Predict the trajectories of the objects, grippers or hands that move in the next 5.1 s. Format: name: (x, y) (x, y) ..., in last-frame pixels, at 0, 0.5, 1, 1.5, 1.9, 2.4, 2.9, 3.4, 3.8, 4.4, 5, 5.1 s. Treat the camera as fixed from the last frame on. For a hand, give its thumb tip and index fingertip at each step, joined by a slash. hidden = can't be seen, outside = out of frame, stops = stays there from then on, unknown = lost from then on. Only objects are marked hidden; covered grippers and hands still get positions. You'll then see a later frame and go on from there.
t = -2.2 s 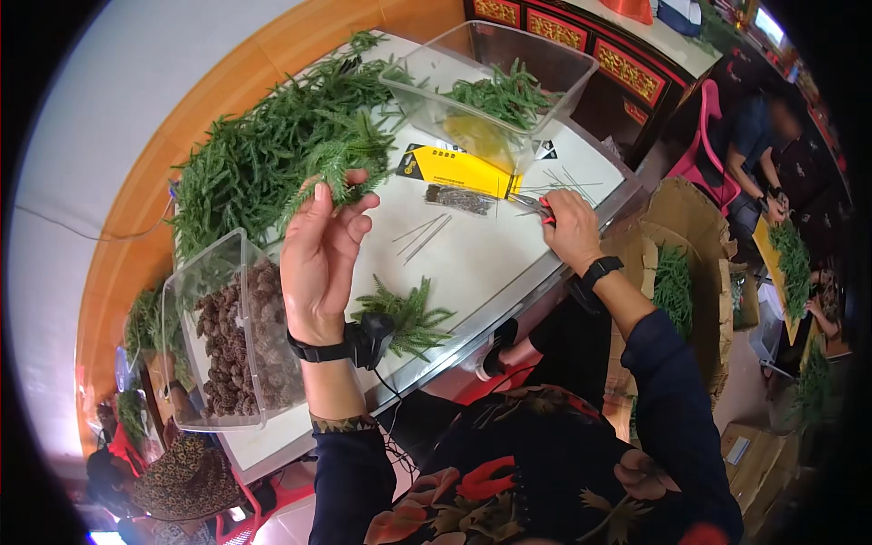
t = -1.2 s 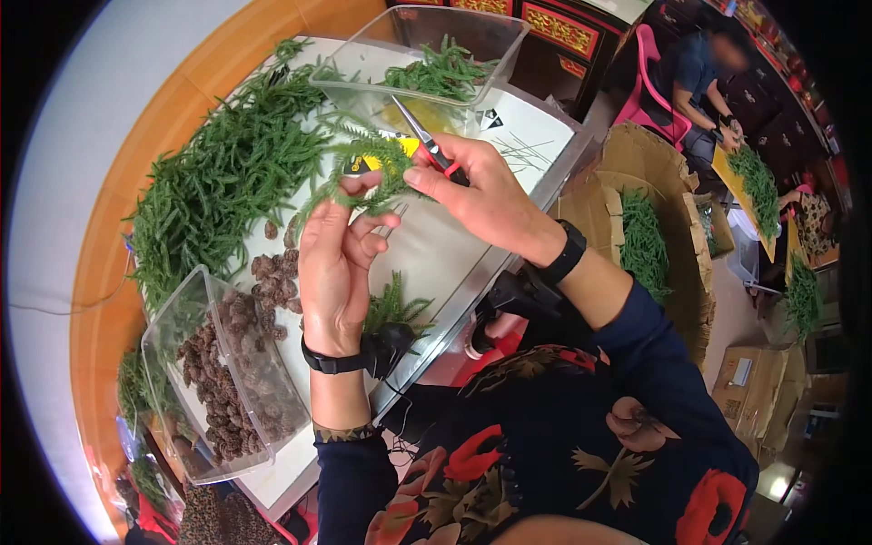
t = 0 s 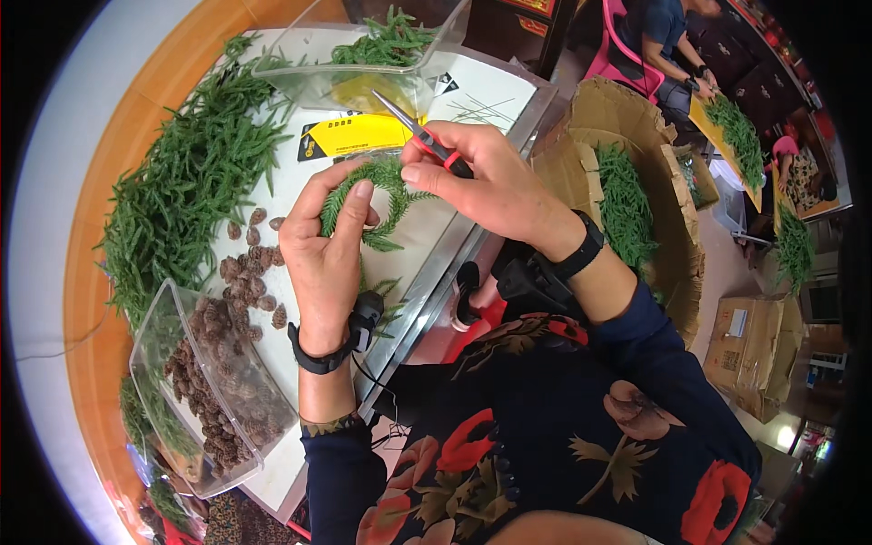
red-handled needle-nose pliers: (426, 140) (416, 162) (495, 126) (443, 162) (440, 158) (442, 148) stops
green artificial fir sprig ring: (371, 202) (385, 201) (395, 214) (350, 312) (350, 302) (362, 295) (344, 302) stops
small brown pine cone: (279, 316) (279, 316) (279, 316) (279, 316) (279, 316) (279, 316) (279, 316) (279, 316) (279, 312) (311, 319) (342, 328) (340, 325)
thin metal wire: hidden hidden hidden hidden hidden hidden hidden hidden (313, 199) (334, 219) (377, 282) (378, 297)
left hand: (368, 189)/(364, 168) (373, 195)/(367, 178) (342, 194)/(346, 186) (294, 309)/(302, 307) (307, 287)/(303, 293) (321, 283)/(317, 284) (318, 288)/(315, 291) (274, 340)/(269, 340) (286, 325)/(281, 317) (309, 326)/(297, 302) (320, 343)/(318, 314) (320, 344)/(317, 315)
right hand: (411, 173)/(416, 172) (407, 183)/(417, 157) (461, 144)/(455, 150) (454, 169)/(453, 155) (452, 166)/(450, 153) (437, 170)/(444, 141) (366, 192)/(366, 182) (342, 196)/(345, 197) (336, 192)/(339, 193) (366, 217)/(365, 217) (394, 281)/(389, 275) (395, 292)/(389, 286)

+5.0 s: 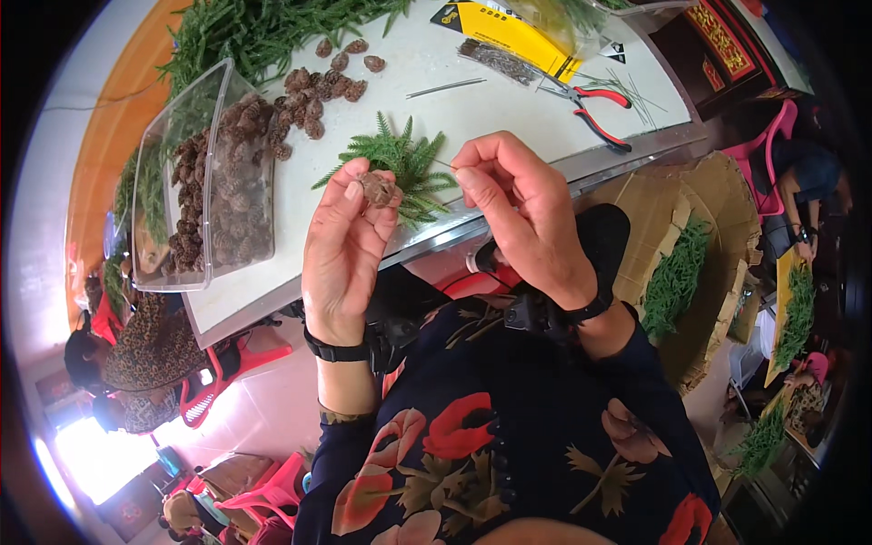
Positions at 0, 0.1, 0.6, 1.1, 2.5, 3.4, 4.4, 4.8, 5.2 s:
small brown pine cone: (377, 189) (377, 186) (394, 185) (396, 189) (412, 212) (429, 231) (468, 247) (463, 237) (467, 237)
thin metal wire: (447, 166) (437, 181) (417, 201) (417, 201) hidden (450, 214) (464, 207) (470, 204) (470, 198)
left hand: (346, 191)/(363, 162) (345, 193)/(361, 162) (370, 199)/(381, 158) (371, 204)/(384, 162) (379, 207)/(387, 195) (391, 218)/(408, 216) (459, 230)/(460, 225) (456, 220)/(457, 214) (454, 222)/(452, 205)
right hand: (465, 176)/(463, 167) (457, 188)/(456, 178) (440, 209)/(439, 196) (439, 210)/(438, 197) (439, 221)/(446, 213) (470, 208)/(476, 202) (476, 220)/(481, 215) (489, 190)/(477, 191) (478, 221)/(466, 215)

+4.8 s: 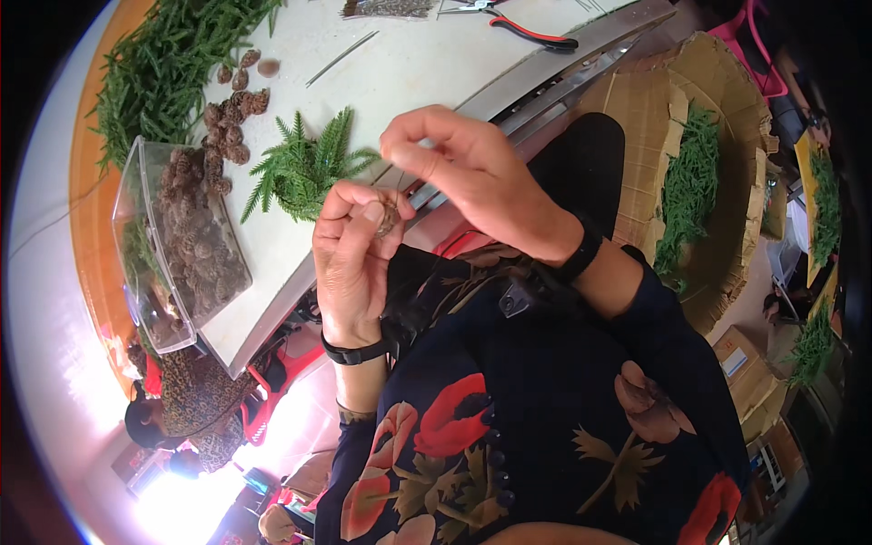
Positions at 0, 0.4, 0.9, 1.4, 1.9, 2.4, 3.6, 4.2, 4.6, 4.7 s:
small brown pine cone: (386, 218) (391, 216) (398, 208) hidden hidden hidden (447, 210) (431, 209) (422, 209) (419, 214)
thin metal wire: (386, 177) (384, 170) (400, 159) (424, 156) hidden hidden hidden (442, 184) (430, 180) (428, 179)
left hand: (374, 201)/(376, 193) (375, 203)/(369, 185) (385, 191)/(414, 193) (400, 184)/(412, 193) (411, 190)/(423, 194) (419, 198)/(439, 201) (448, 210)/(465, 199) (439, 206)/(432, 190) (436, 210)/(437, 198) (434, 212)/(436, 198)
right hand: (399, 154)/(392, 158) (397, 193)/(387, 190) (400, 182)/(396, 186) (428, 182)/(426, 175) (442, 189)/(433, 178) (458, 193)/(438, 183) (482, 188)/(461, 179) (455, 204)/(447, 185) (441, 188)/(431, 177) (439, 195)/(431, 191)

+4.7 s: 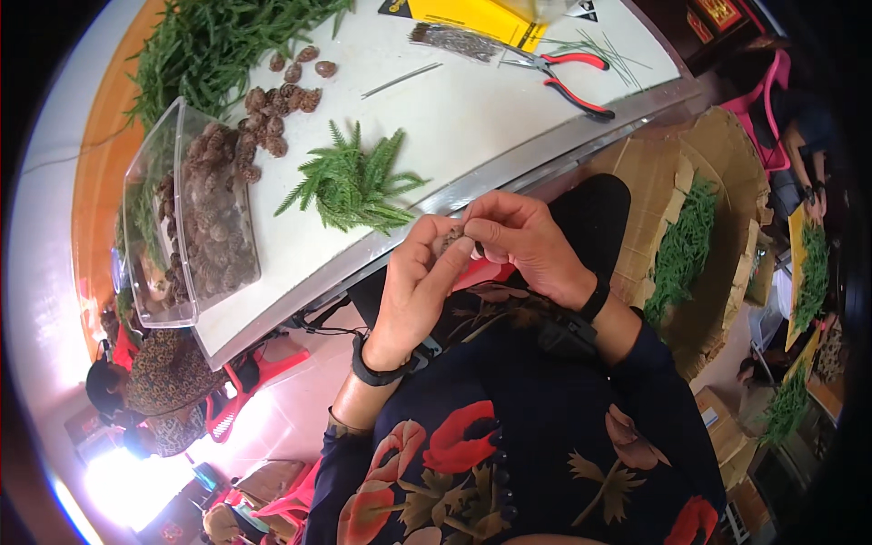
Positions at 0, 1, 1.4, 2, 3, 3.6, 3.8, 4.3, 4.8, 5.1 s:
green artificial fir sprig ring: (349, 181) (337, 175) (321, 196) (350, 194) (360, 192) (375, 198) (382, 217) (387, 225) (400, 224) (412, 220)
small brown pine cone: (448, 243) (445, 246) (368, 236) (397, 243) (414, 260) (403, 238) (412, 235) (430, 229) (432, 215) (438, 209)
thin metal wire: (464, 212) (440, 197) hidden hidden hidden hidden hidden hidden hidden hidden
left hand: (463, 243)/(465, 231) (305, 169)/(298, 164) (301, 189)/(293, 187) (332, 188)/(335, 182) (353, 193)/(337, 184) (370, 207)/(366, 190) (357, 208)/(366, 185) (345, 207)/(367, 194) (367, 205)/(389, 195) (387, 204)/(404, 197)
right hand: (470, 228)/(463, 223) (449, 221)/(446, 225) (358, 206)/(366, 204) (388, 209)/(400, 210) (408, 209)/(422, 210) (408, 200)/(418, 194) (404, 205)/(417, 193) (425, 242)/(429, 210) (437, 223)/(424, 197) (439, 216)/(438, 188)

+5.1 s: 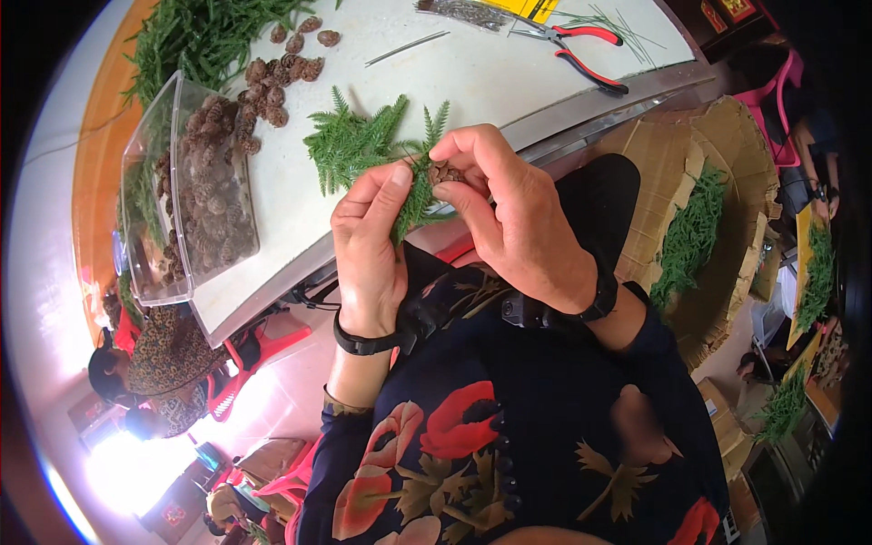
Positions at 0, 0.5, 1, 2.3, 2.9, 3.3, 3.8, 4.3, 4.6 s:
red-handled needle-nose pliers: (559, 40) (559, 40) (559, 40) (559, 40) (559, 40) (559, 40) (564, 40) (572, 41) (565, 111)
green artificial fir sprig ring: (418, 188) (415, 188) (421, 215) (457, 267) (450, 245) (447, 223) (444, 234) (436, 237) (445, 262)
small brown pine cone: (447, 177) (446, 195) (446, 226) (443, 261) hidden hidden hidden (418, 240) (416, 250)
left hand: (393, 170)/(411, 165) (419, 186)/(410, 185) (432, 200)/(434, 194) (444, 215)/(459, 215) (449, 215)/(459, 207) (467, 223)/(459, 211) (443, 210)/(447, 199) (419, 197)/(427, 191) (428, 214)/(442, 214)
right hand: (448, 184)/(447, 154) (441, 208)/(454, 164) (443, 170)/(441, 160) (459, 213)/(457, 202) (478, 199)/(470, 189) (484, 205)/(467, 194) (580, 68)/(578, 24) (587, 59)/(582, 31) (559, 108)/(549, 81)

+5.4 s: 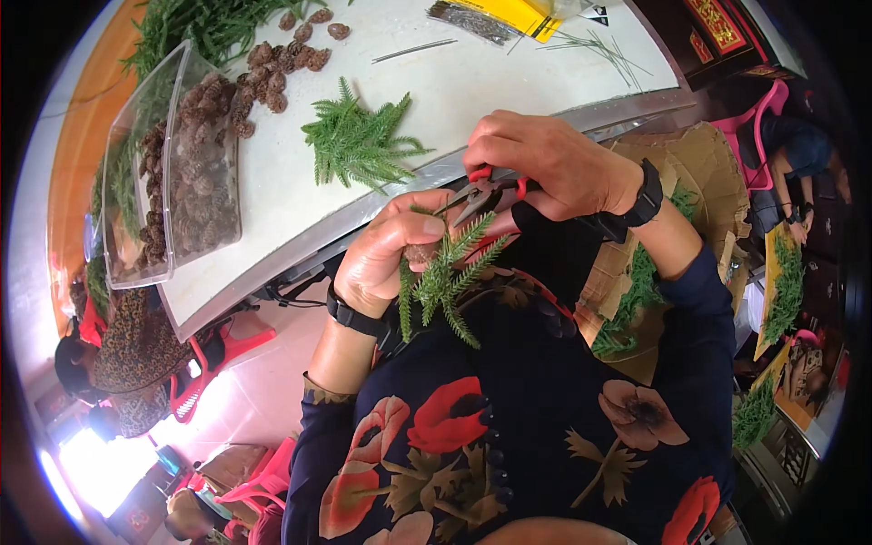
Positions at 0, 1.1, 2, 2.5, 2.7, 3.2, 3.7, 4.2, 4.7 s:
red-handled needle-nose pliers: (490, 185) (493, 174) (496, 181) (496, 193) (495, 196) (496, 189) (496, 193) stops
green artificial fir sprig ring: (443, 277) (440, 266) (429, 271) (431, 281) (433, 285) (433, 239) (433, 282) (434, 254) (439, 282)
small brown pine cone: (421, 251) (414, 241) (405, 242) (410, 247) (413, 251) (419, 233) (411, 251) (416, 241) (415, 252)
left hand: (428, 226)/(467, 207) (428, 196)/(441, 196) (419, 202)/(426, 216) (429, 212)/(444, 219) (430, 221)/(455, 225) (425, 195)/(434, 197) (429, 217)/(444, 218) (431, 200)/(442, 198) (433, 221)/(443, 227)
right hand: (509, 194)/(481, 167) (489, 187)/(483, 149) (498, 191)/(483, 156) (494, 210)/(488, 171) (491, 212)/(488, 175) (495, 218)/(504, 189) (494, 210)/(484, 170) (505, 224)/(505, 196) (495, 198)/(490, 171)

